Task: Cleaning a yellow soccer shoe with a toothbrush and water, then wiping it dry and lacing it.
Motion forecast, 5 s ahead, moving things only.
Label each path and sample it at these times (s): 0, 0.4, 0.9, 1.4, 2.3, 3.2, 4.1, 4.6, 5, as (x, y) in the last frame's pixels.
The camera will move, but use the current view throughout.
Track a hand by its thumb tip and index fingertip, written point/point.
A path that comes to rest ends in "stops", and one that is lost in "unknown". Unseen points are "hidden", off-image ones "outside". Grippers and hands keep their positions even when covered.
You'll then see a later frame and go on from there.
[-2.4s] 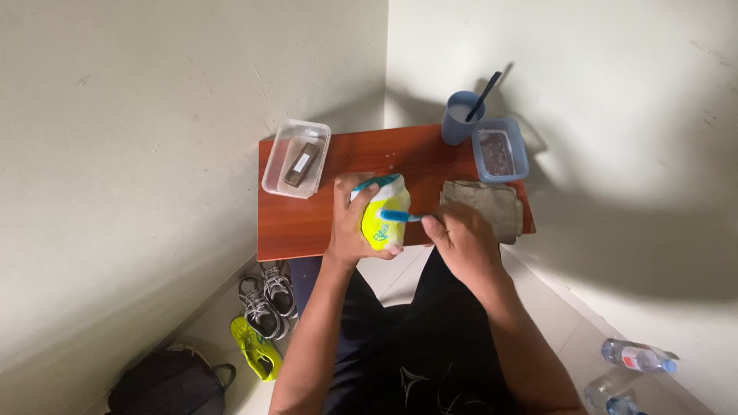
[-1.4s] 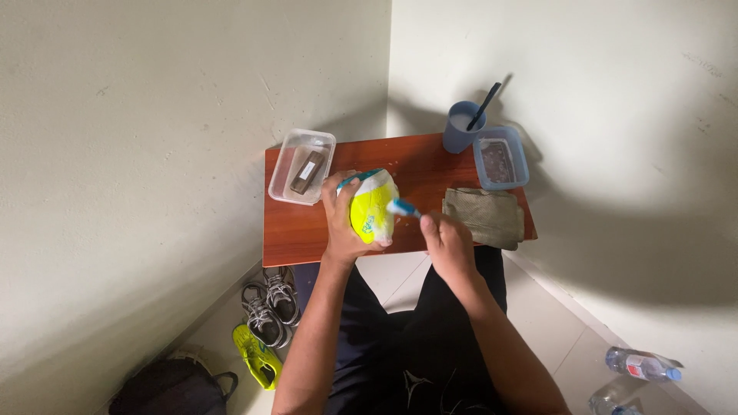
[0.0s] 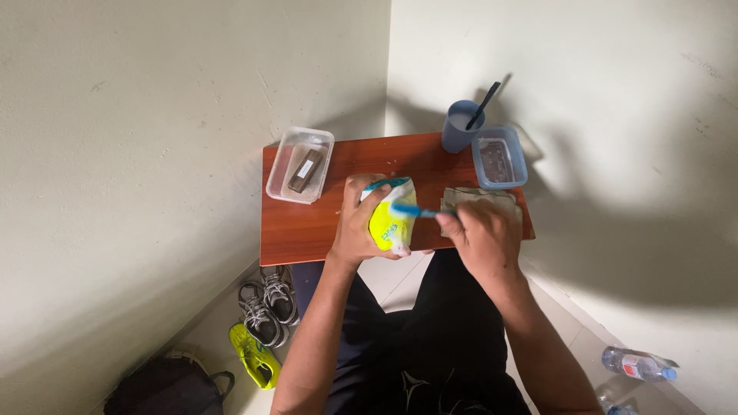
neon yellow soccer shoe: (391, 218) (388, 215) (383, 213) (381, 215) (380, 218) (390, 224) (363, 210) (372, 210) (393, 217)
blue toothbrush: (431, 213) (426, 230) (429, 225) (425, 223) (424, 209) (422, 221) (409, 217) (409, 234) (434, 212)
left hand: (415, 253)/(393, 187) (412, 250)/(389, 185) (406, 250)/(381, 184) (408, 247)/(375, 185) (407, 253)/(372, 191) (415, 260)/(386, 200) (389, 251)/(343, 191) (400, 246)/(354, 187) (419, 252)/(383, 193)
right hand: (436, 219)/(463, 225) (431, 231)/(459, 234) (434, 220)/(449, 239) (429, 221)/(430, 252) (431, 215)/(426, 241) (426, 206)/(437, 238) (414, 219)/(420, 247) (412, 226)/(427, 236) (441, 208)/(466, 224)

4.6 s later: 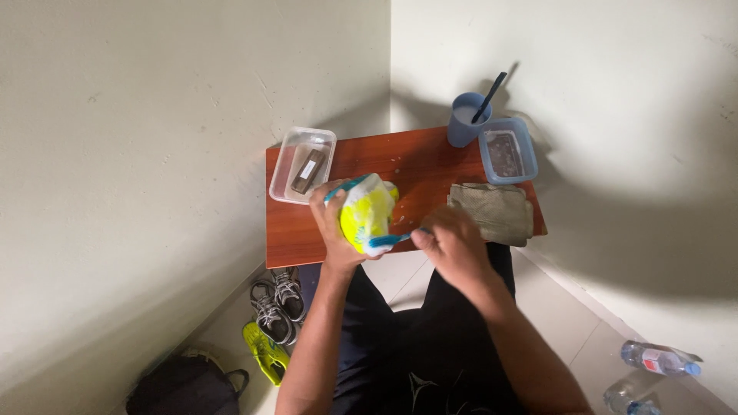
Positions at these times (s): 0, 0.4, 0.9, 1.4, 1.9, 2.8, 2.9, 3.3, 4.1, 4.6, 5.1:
neon yellow soccer shoe: (367, 214) (388, 221) (398, 225) (386, 218) (384, 216) (396, 222) (394, 223) (371, 214) (380, 215) (393, 224) (386, 221)
blue toothbrush: (407, 237) (430, 215) (428, 229) (435, 222) (430, 246) (446, 200) (442, 209) (409, 232) (431, 216) (420, 231) (436, 209)
left hand: (397, 251)/(347, 192) (416, 256)/(377, 198) (426, 261)/(394, 201) (417, 253)/(377, 194) (416, 254)/(373, 191) (424, 260)/(390, 198) (422, 260)/(386, 198) (403, 251)/(353, 193) (412, 253)/(366, 192) (423, 259)/(388, 201) (416, 256)/(378, 197)
right hand: (409, 229)/(426, 238) (436, 212)/(464, 226) (434, 228)/(460, 242) (438, 224)/(460, 238) (430, 236)/(440, 250) (454, 199)/(464, 229) (450, 208)/(458, 239) (414, 234)/(417, 263) (435, 213)/(453, 234) (425, 230)/(458, 246) (442, 211)/(455, 244)

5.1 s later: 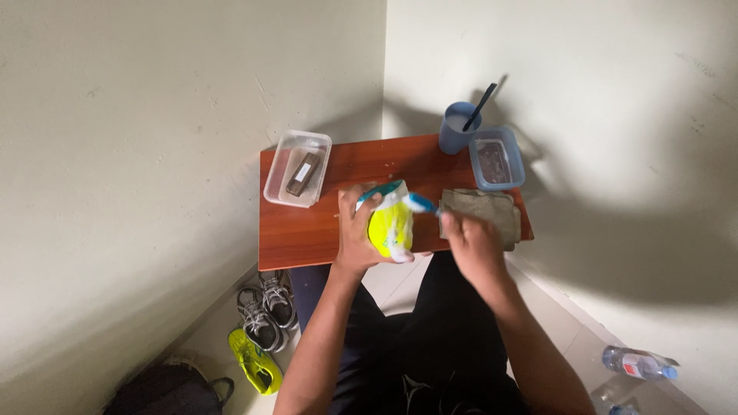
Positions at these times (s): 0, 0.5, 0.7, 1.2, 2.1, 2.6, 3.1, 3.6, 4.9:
blue toothbrush: (438, 211) (420, 245) (421, 233) (405, 248) (424, 221) (419, 237) (412, 244) (423, 242) (436, 217)
left hand: (418, 256)/(383, 197) (412, 259)/(372, 200) (411, 254)/(368, 199) (412, 254)/(365, 202) (419, 263)/(383, 203) (409, 253)/(366, 196) (413, 248)/(367, 193) (414, 247)/(370, 193) (424, 255)/(391, 197)
right hand: (445, 213)/(456, 245) (419, 234)/(431, 259) (430, 228)/(433, 258) (411, 245)/(408, 276) (425, 221)/(438, 257) (425, 236)/(434, 265) (410, 240)/(424, 273) (426, 240)/(436, 265) (443, 220)/(468, 231)

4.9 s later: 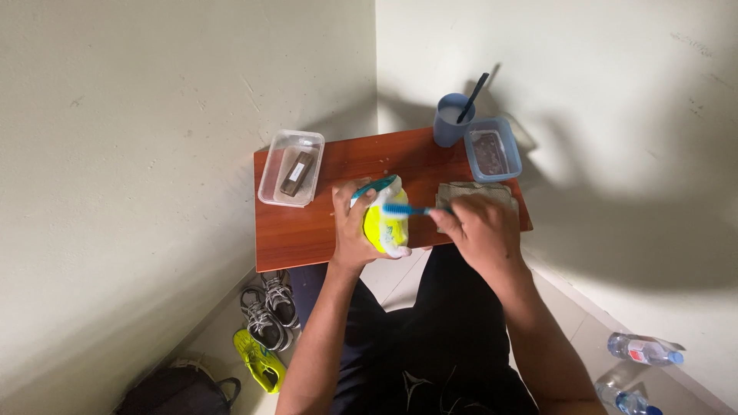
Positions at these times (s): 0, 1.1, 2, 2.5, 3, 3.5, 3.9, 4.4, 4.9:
neon yellow soccer shoe: (385, 218) (367, 204) (378, 193) (386, 187) (387, 181) (390, 183) (400, 193) (390, 222) (375, 230)
blue toothbrush: (424, 211) (400, 217) (429, 199) (437, 197) (431, 200) (419, 215) (439, 196) (431, 217) (417, 218)
left hand: (415, 250)/(378, 193) (398, 237)/(350, 184) (412, 219)/(363, 170) (413, 213)/(371, 165) (417, 200)/(369, 166) (420, 201)/(371, 164) (428, 216)/(387, 171) (413, 251)/(381, 202) (400, 265)/(360, 219)
right hand: (431, 214)/(458, 224) (405, 215)/(422, 245) (435, 199)/(454, 216) (441, 198)/(454, 220) (440, 205)/(460, 195) (430, 218)/(451, 214) (443, 204)/(465, 206) (434, 223)/(463, 233) (424, 221)/(434, 223)

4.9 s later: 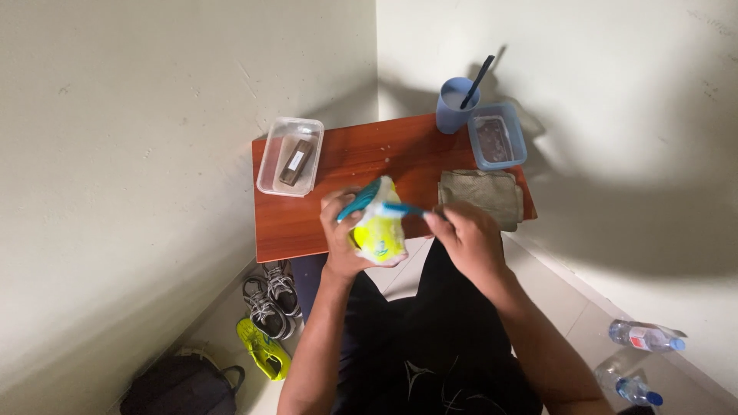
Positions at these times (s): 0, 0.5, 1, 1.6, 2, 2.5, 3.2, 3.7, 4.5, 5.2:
neon yellow soccer shoe: (377, 225) (342, 223) (345, 225) (364, 224) (361, 226) (371, 231) (375, 207) (383, 202) (380, 206) (368, 208)
blue toothbrush: (420, 212) (386, 218) (380, 257) (416, 226) (412, 216) (412, 236) (413, 204) (424, 213) (422, 217) (404, 234)
left hand: (402, 261)/(361, 214) (377, 263)/(306, 229) (377, 252)/(311, 229) (391, 266)/(347, 214) (389, 262)/(346, 217) (398, 261)/(360, 224) (408, 242)/(357, 191) (417, 235)/(371, 183) (412, 231)/(371, 180) (403, 237)/(352, 189)
right hand: (427, 216)/(437, 217) (395, 228)/(396, 252) (387, 256)/(399, 279) (423, 223)/(431, 249) (418, 211)/(436, 238) (415, 232)/(438, 250) (419, 209)/(418, 240) (430, 209)/(427, 245) (425, 215)/(420, 250) (410, 229)/(414, 261)

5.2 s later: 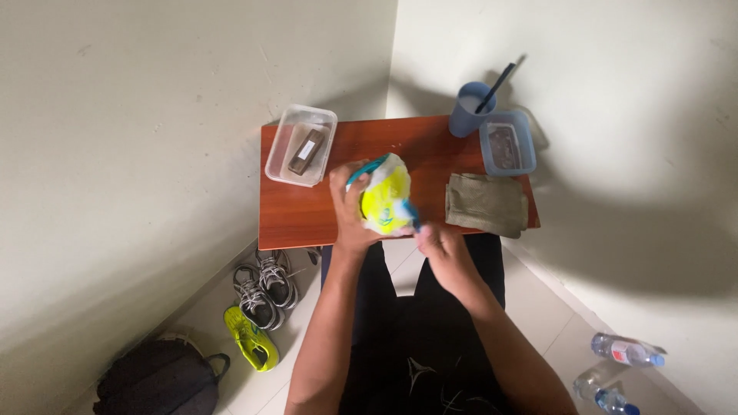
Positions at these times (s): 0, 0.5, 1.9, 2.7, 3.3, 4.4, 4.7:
neon yellow soccer shoe: (385, 196) (387, 181) (406, 142) (395, 141) (389, 140) (382, 143) (381, 142)
blue toothbrush: (417, 225) (425, 214) (423, 184) (432, 168) (401, 184) (418, 161) (415, 164)
left hand: (417, 227)/(371, 175) (418, 211)/(373, 159) (408, 179)/(382, 127) (405, 173)/(370, 127) (396, 175)/(364, 119) (388, 179)/(356, 118) (386, 179)/(355, 119)
right hand: (425, 220)/(424, 253) (433, 209)/(439, 240) (432, 196)/(431, 210) (442, 180)/(431, 195) (412, 187)/(405, 202) (427, 165)/(419, 173) (423, 169)/(419, 180)

